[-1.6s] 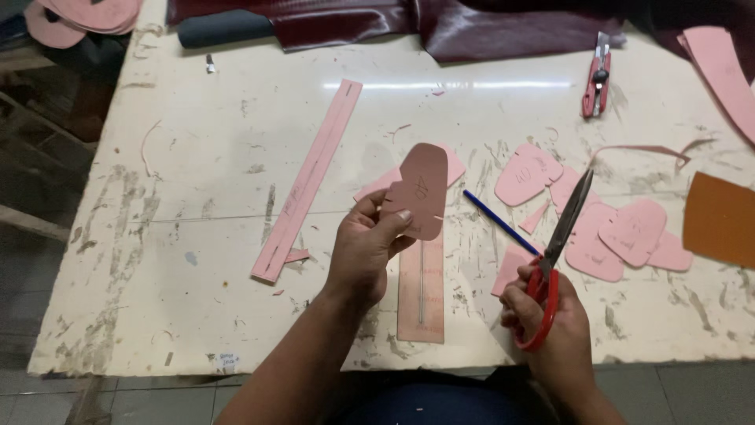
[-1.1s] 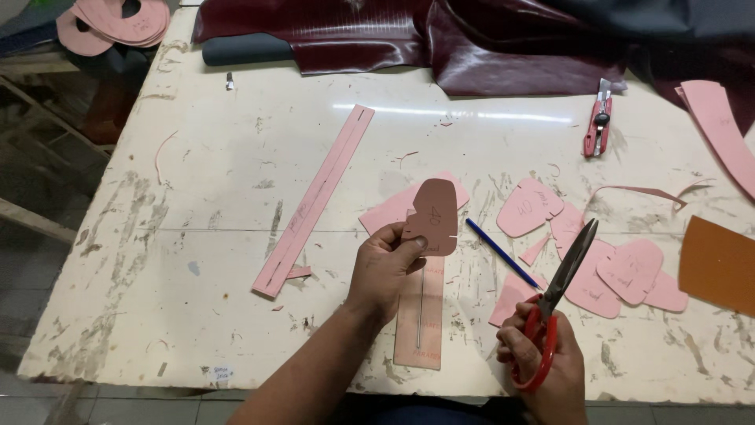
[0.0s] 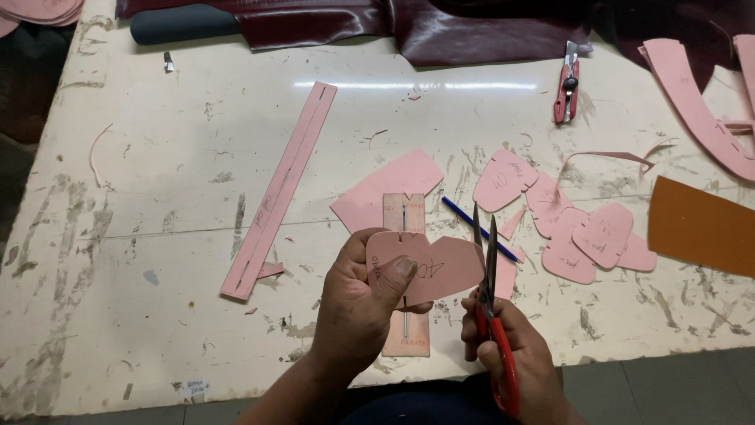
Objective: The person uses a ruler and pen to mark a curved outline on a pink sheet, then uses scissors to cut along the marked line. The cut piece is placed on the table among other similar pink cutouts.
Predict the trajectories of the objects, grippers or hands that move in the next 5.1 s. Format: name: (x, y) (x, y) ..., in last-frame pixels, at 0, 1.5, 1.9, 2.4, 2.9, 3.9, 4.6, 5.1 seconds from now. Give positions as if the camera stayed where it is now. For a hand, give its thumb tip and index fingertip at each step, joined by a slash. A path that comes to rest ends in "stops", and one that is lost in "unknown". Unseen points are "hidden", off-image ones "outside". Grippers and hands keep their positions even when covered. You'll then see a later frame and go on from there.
red-handled scissors: (488, 307) (492, 322) (490, 321) (490, 318) (490, 319) (489, 316) (557, 263) (539, 262)
pink notched cutout marked 40: (427, 267) (413, 272) (417, 273) (419, 272) (416, 266) (410, 255) (460, 280) (470, 320)
left hand: (408, 261)/(408, 240) (440, 286)/(434, 258) (443, 287)/(428, 258) (446, 280)/(455, 268) (442, 274)/(466, 277) (437, 268)/(460, 272) (483, 318)/(488, 286) (466, 303)/(471, 305)
right hand: (486, 339)/(467, 304) (490, 352)/(463, 310) (484, 352)/(462, 313) (491, 351)/(464, 307) (494, 350)/(466, 307) (490, 348)/(469, 310) (512, 305)/(505, 277) (513, 300)/(511, 264)

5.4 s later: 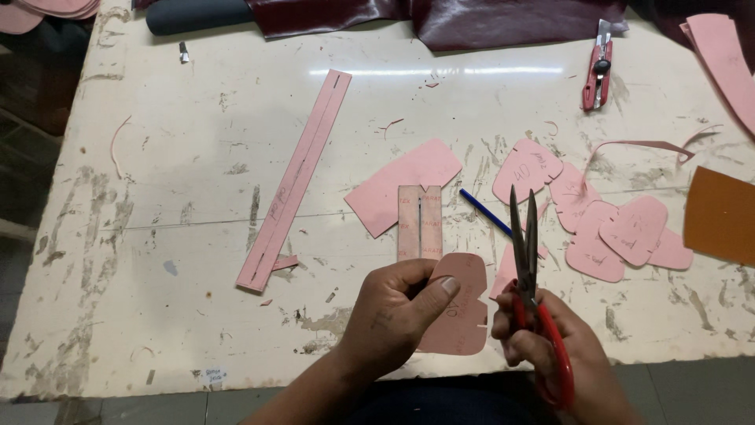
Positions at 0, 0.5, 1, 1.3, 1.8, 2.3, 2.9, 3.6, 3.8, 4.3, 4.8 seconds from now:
red-handled scissors: (528, 301) (507, 328) (526, 353) (527, 352) (532, 353) (533, 352) (535, 347) (537, 344) (536, 344) (549, 315) (537, 308)
pink notched cutout marked 40: (457, 305) (460, 325) (454, 352) (458, 351) (462, 345) (461, 339) (462, 334) (461, 327) (459, 328) (492, 298) (487, 281)
left hand: (451, 284)/(463, 283) (461, 293)/(479, 289) (467, 319)/(483, 321) (471, 320)/(481, 325) (474, 313)/(489, 315) (474, 308)/(489, 310) (475, 301)/(486, 308) (475, 297)/(484, 310) (474, 299)/(484, 308) (483, 265)/(501, 262) (508, 330)/(496, 255)
right hand: (514, 333)/(503, 297) (499, 367)/(492, 324) (534, 396)/(515, 358) (533, 395)/(520, 357) (553, 395)/(532, 360) (541, 395)/(529, 354) (547, 387)/(531, 355) (543, 387)/(531, 347) (544, 388)/(535, 348) (519, 350)/(525, 315) (540, 339)/(515, 310)

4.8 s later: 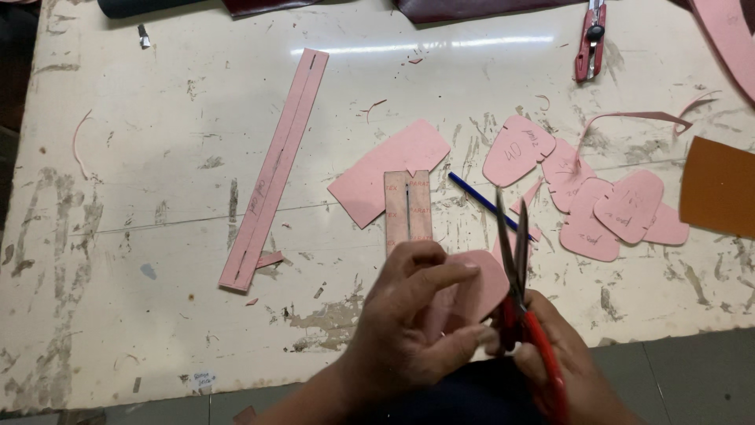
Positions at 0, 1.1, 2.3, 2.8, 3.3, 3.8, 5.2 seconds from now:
red-handled scissors: (519, 307) (517, 316) (539, 275) (553, 262) (555, 257) (555, 249) (595, 188)
blue pen: (490, 205) (490, 205) (490, 205) (490, 205) (490, 205) (490, 205) (499, 171)
pink notched cutout marked 40: (464, 293) (457, 279) (411, 252) (378, 183) (379, 118) (364, 76) (364, 76)
pink rectangular sheet: (387, 169) (387, 169) (387, 169) (387, 169) (387, 169) (387, 169) (402, 179)
left hand: (486, 340)/(472, 266) (468, 320)/(466, 268) (407, 255)/(434, 213) (336, 158)/(402, 153) (362, 107)/(358, 90) (336, 87)/(303, 47) (401, 174)/(366, 126)
right hand: (520, 340)/(499, 307) (520, 358)/(505, 316) (529, 302)/(521, 278) (536, 274)/(526, 265) (519, 250)/(522, 250) (524, 247)/(534, 244) (501, 187)/(509, 172)

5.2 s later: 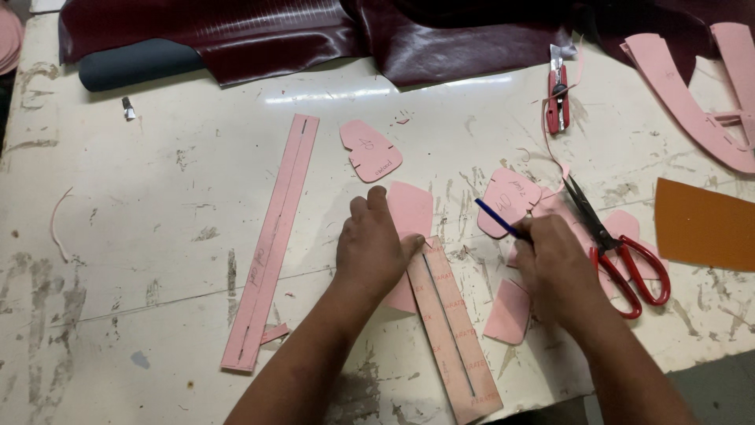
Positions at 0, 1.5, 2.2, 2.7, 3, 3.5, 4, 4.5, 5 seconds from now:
red-handled scissors: (610, 244) (604, 245) (649, 209) stops
blue pen: (507, 226) (632, 260) (597, 269) (642, 291) (586, 272) (591, 298) (604, 296) (544, 264) (527, 269)
pink rectangular sheet: (408, 236) (389, 204) (456, 250) (449, 249) (445, 247) (444, 242) (445, 246) (444, 230) (456, 236)
pink rounded template cutout: (586, 250) (586, 250) (586, 250) (586, 250) (586, 250) (585, 261) (606, 258) (476, 255) (460, 262)
left hand: (417, 240)/(377, 194) (364, 184)/(352, 143) (426, 226)/(432, 180) (419, 220)/(421, 191) (417, 214)/(422, 187) (413, 210)/(417, 185) (415, 209)/(419, 193) (415, 204)/(421, 186) (444, 233)/(438, 198)
right hand: (517, 245)/(521, 229) (605, 275)/(650, 260) (553, 284)/(610, 256) (631, 271)/(647, 272) (556, 290)/(605, 271) (566, 315)/(594, 293) (607, 301)/(630, 302) (512, 271)/(503, 272) (492, 278)/(490, 286)

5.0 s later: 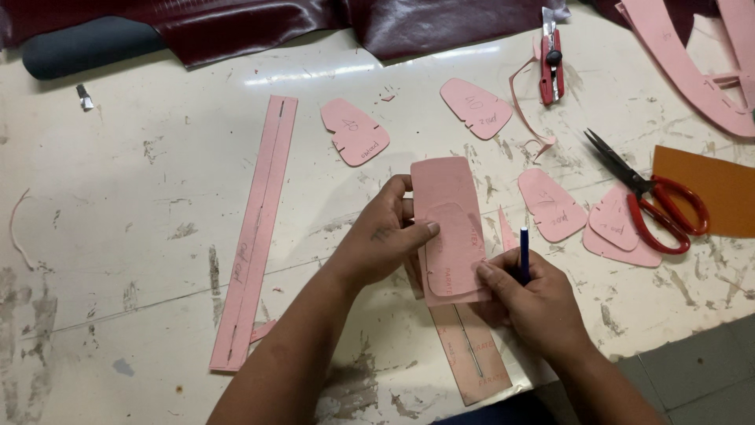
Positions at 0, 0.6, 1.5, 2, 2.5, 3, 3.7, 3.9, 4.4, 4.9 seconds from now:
blue pen: (524, 256) (494, 290) (489, 301) (479, 286) (483, 310) (436, 227) (443, 305) (440, 307) (467, 270) (471, 280)
pink rectangular sheet: (449, 227) (436, 238) (432, 234) stops
pink rounded template cutout: (454, 250) (441, 253) (433, 245) (430, 236) (432, 230) (434, 241) (427, 235) (427, 234) (429, 242) (431, 241)
left hand: (436, 225)/(429, 187) (417, 243)/(408, 206) (409, 291)/(406, 217) (410, 285)/(400, 210) (411, 276)/(399, 206) (412, 287)/(403, 219) (404, 275)/(391, 200) (411, 272)/(395, 208) (412, 272)/(400, 211) (413, 275)/(394, 209)
right hand: (488, 268)/(486, 276) (473, 291)/(479, 270) (471, 289)/(470, 266) (471, 280)/(467, 256) (468, 299)/(469, 270) (440, 263)/(433, 192) (442, 297)/(437, 272) (440, 302)/(433, 275) (454, 276)/(462, 246) (456, 277)/(456, 249)

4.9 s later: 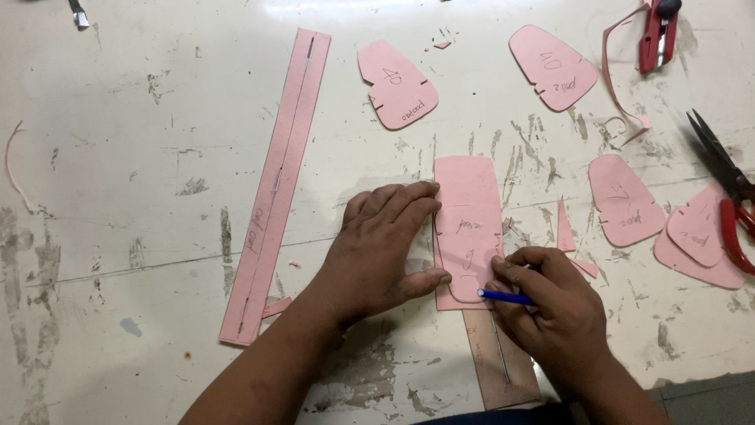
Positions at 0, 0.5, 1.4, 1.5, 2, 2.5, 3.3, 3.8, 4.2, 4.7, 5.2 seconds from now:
blue pen: (508, 297) (509, 299) (518, 304) (517, 303) (518, 305) (516, 305) (515, 306) (510, 306) (508, 293) (481, 230) (425, 240)
pink rounded template cutout: (470, 250) (471, 249) (470, 254) (469, 253) (469, 253) (470, 253) (470, 254) (469, 253) (465, 248) (433, 264) (433, 264)
left hand: (442, 282)/(430, 202) (441, 282)/(434, 208) (445, 284)/(434, 209) (445, 285)/(434, 210) (443, 283)/(433, 210) (443, 284)/(432, 208) (444, 286)/(435, 211) (445, 284)/(435, 208) (464, 310)/(454, 279) (475, 319)/(453, 264) (452, 350)/(457, 303)
right hand: (491, 290)/(496, 259) (495, 284)/(499, 256) (500, 281)/(502, 260) (500, 280)/(503, 259) (501, 280)/(502, 259) (495, 282)/(500, 259) (494, 284)/(499, 261) (493, 283)/(498, 261) (501, 294)/(500, 269) (446, 256)/(450, 241) (406, 276)/(427, 269)

